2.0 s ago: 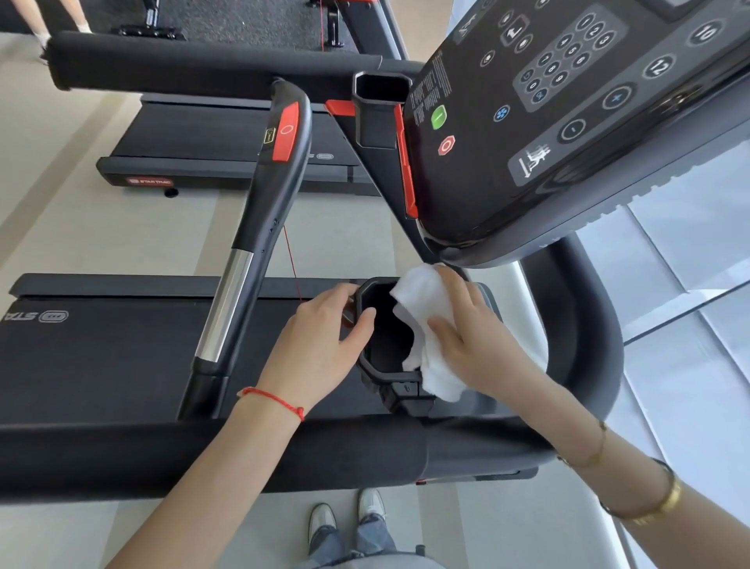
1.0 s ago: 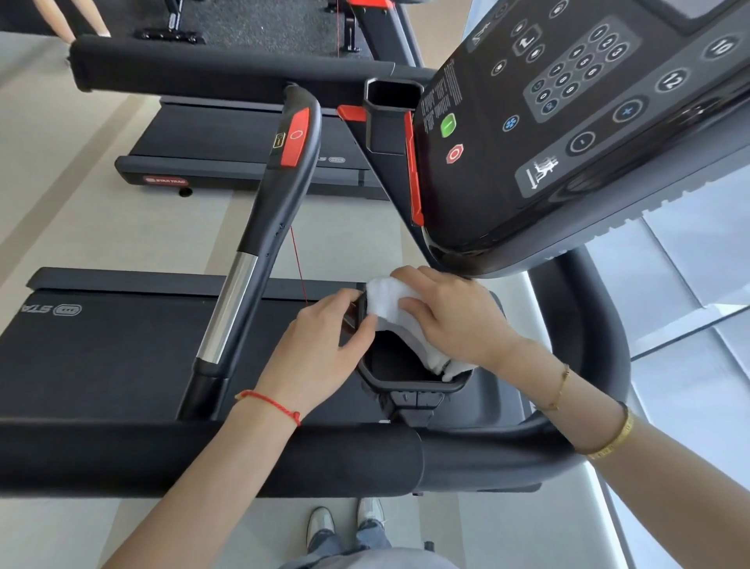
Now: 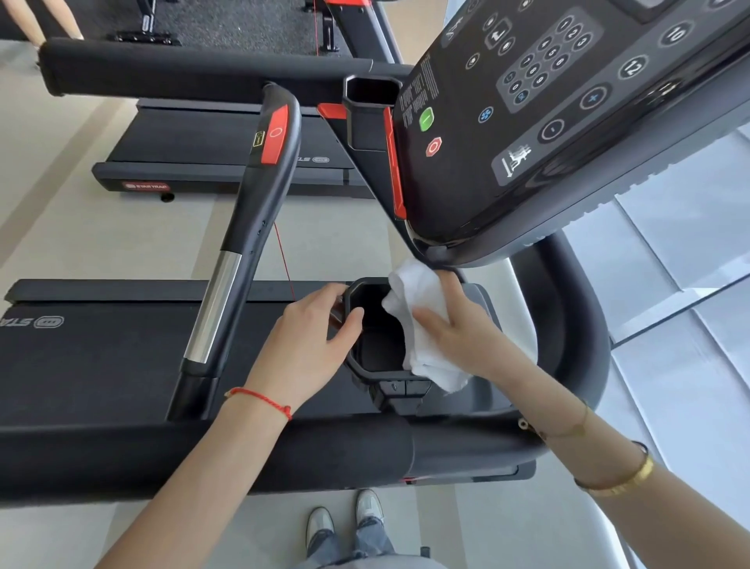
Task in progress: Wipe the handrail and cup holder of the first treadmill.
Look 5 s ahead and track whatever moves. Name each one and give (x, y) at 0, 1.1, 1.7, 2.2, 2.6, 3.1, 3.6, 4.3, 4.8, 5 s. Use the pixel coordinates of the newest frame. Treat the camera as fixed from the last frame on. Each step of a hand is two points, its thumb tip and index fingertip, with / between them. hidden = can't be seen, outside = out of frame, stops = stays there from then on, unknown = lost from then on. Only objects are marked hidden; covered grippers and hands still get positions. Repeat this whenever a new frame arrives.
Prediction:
white cleaning cloth: (422, 324) (400, 319) (420, 329) (422, 325) (422, 329) (397, 318) (405, 319) (422, 320) (417, 325) (410, 320)
left hand: (360, 308)/(357, 297) (358, 308)/(353, 300) (360, 308)/(353, 299) (358, 308)/(352, 301) (358, 309)/(354, 304) (357, 309)/(352, 312) (361, 306)/(356, 298) stops
right hand: (419, 304)/(426, 279) (397, 292)/(372, 257) (422, 312)/(421, 264) (422, 306)/(430, 287) (420, 311)/(422, 283) (377, 286)/(356, 262) (395, 289)/(373, 258) (420, 301)/(419, 261) (413, 307)/(411, 262) (410, 298)/(391, 260)

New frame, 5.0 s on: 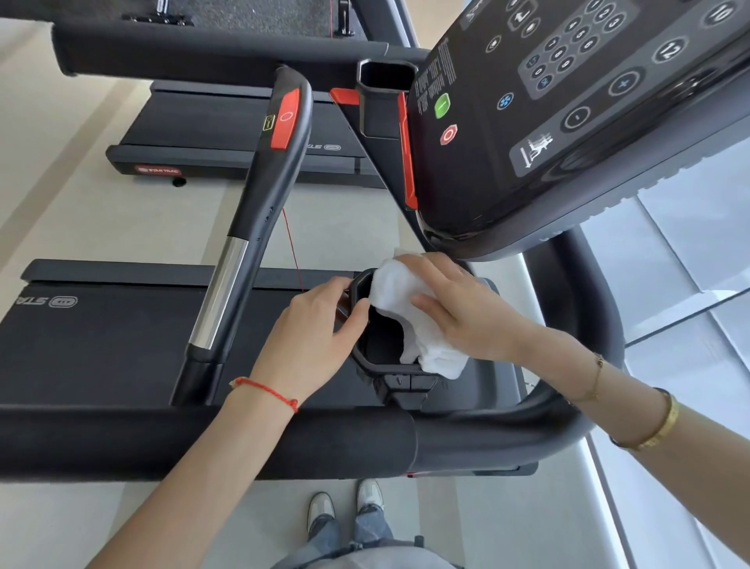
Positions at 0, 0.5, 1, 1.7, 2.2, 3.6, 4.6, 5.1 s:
white cleaning cloth: (416, 314) (419, 313) (452, 330) (412, 373) (411, 371) (449, 346) (398, 308) (414, 314)
left hand: (365, 300)/(361, 291) (367, 301)/(361, 288) (368, 299)/(363, 291) (344, 288)/(354, 302) (346, 288)/(354, 299) (359, 303)/(360, 298) stops
right hand: (417, 292)/(399, 253) (420, 301)/(400, 253) (463, 324)/(460, 275) (380, 354)/(398, 352) (377, 362)/(383, 353) (450, 343)/(458, 293) (388, 292)/(368, 252) (405, 296)/(383, 255)

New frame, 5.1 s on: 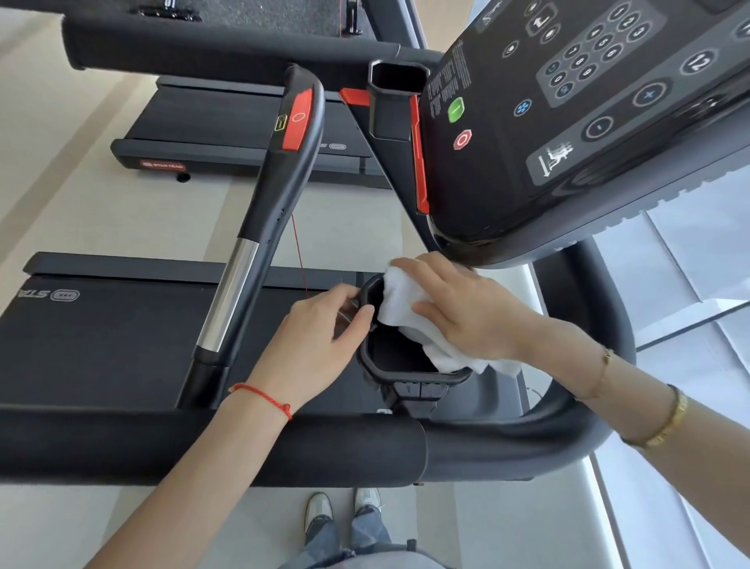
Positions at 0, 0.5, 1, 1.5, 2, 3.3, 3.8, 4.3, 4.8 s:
white cleaning cloth: (424, 319) (421, 316) (447, 325) (452, 388) (415, 379) (442, 372) (444, 330) (432, 327) (422, 314)
left hand: (370, 307)/(367, 302) (370, 308)/(367, 303) (370, 305)/(368, 302) (369, 304)/(368, 300) (354, 295)/(358, 317) (374, 311)/(369, 304) (372, 310)/(366, 296) (373, 311)/(371, 304) (375, 313)/(371, 305)
right hand: (415, 300)/(394, 259) (419, 307)/(403, 250) (442, 301)/(454, 273) (461, 379)/(448, 340) (387, 376)/(399, 361) (447, 379)/(451, 332) (443, 317)/(461, 276) (430, 319)/(422, 258) (417, 302)/(401, 258)

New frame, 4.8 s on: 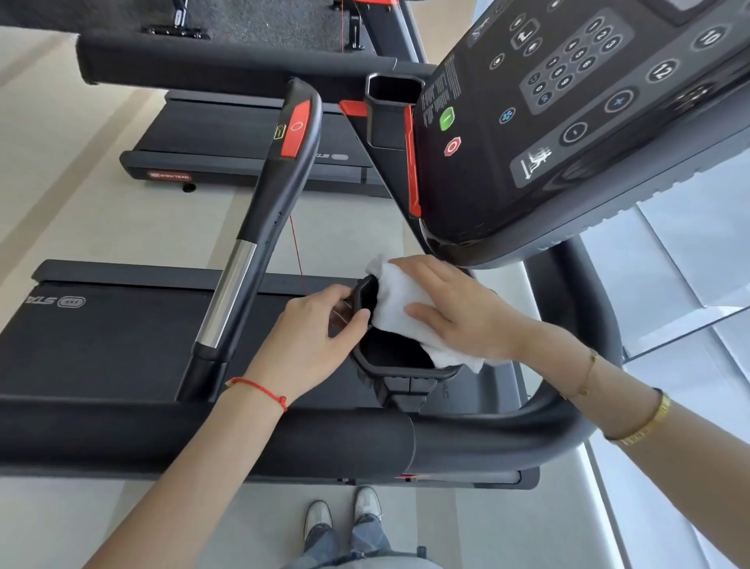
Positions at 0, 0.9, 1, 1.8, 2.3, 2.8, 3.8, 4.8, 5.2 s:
white cleaning cloth: (412, 313) (397, 309) (399, 310) (424, 320) (436, 329) (434, 334) (446, 338) (322, 463) (297, 471)
left hand: (366, 311)/(364, 305) (365, 312)/(361, 300) (366, 312)/(360, 298) (365, 314)/(366, 307) (366, 312)/(365, 307) (365, 312)/(366, 305) (368, 313)/(364, 303) (222, 423)/(241, 391) (142, 442)/(175, 412)
right hand: (408, 302)/(393, 259) (384, 291)/(360, 257) (386, 291)/(364, 258) (424, 315)/(416, 259) (432, 309)/(441, 289) (428, 315)/(428, 270) (442, 316)/(445, 281) (311, 451)/(292, 401) (267, 460)/(265, 400)

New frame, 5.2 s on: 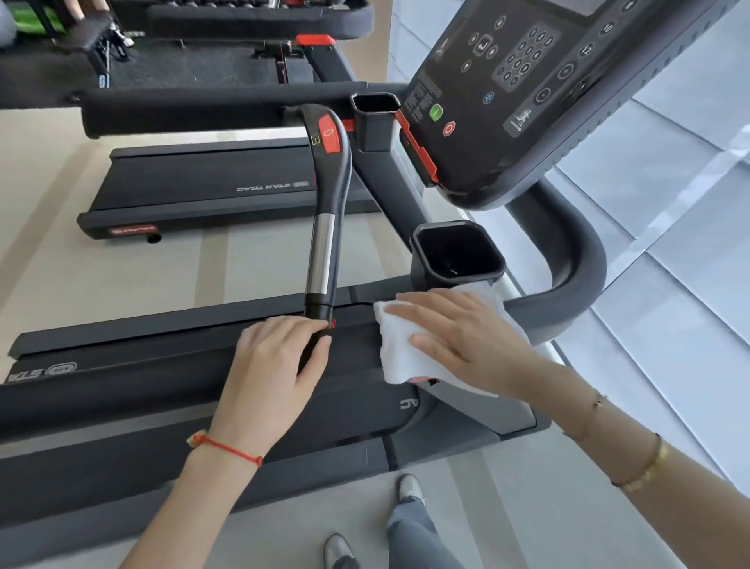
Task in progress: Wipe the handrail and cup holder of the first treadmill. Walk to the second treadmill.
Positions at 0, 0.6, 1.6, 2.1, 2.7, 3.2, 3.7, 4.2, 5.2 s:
white cleaning cloth: (434, 337) (411, 337) (56, 397) outside outside outside outside outside outside
left hand: (323, 342)/(324, 333) (277, 341)/(280, 341) outside outside outside unknown
right hand: (415, 331)/(391, 304) (382, 332)/(376, 307) outside/(40, 367) outside outside outside outside outside outside

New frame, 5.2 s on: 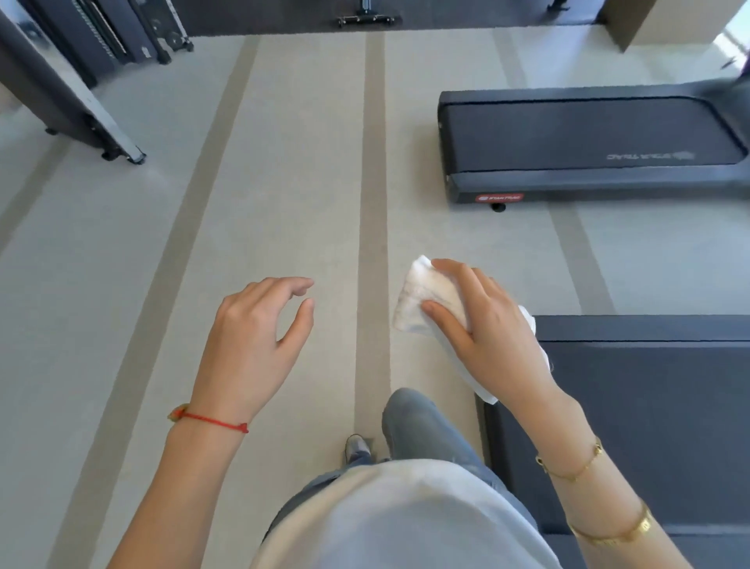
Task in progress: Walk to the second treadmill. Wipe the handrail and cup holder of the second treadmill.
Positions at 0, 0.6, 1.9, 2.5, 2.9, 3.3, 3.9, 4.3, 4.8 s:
white cleaning cloth: (451, 320) (545, 154) outside outside outside outside outside outside outside
left hand: (305, 303)/(308, 291) (457, 99)/(460, 100) outside outside outside outside outside outside outside
right hand: (430, 301)/(436, 268) (537, 132)/(549, 119) outside outside outside outside outside outside outside

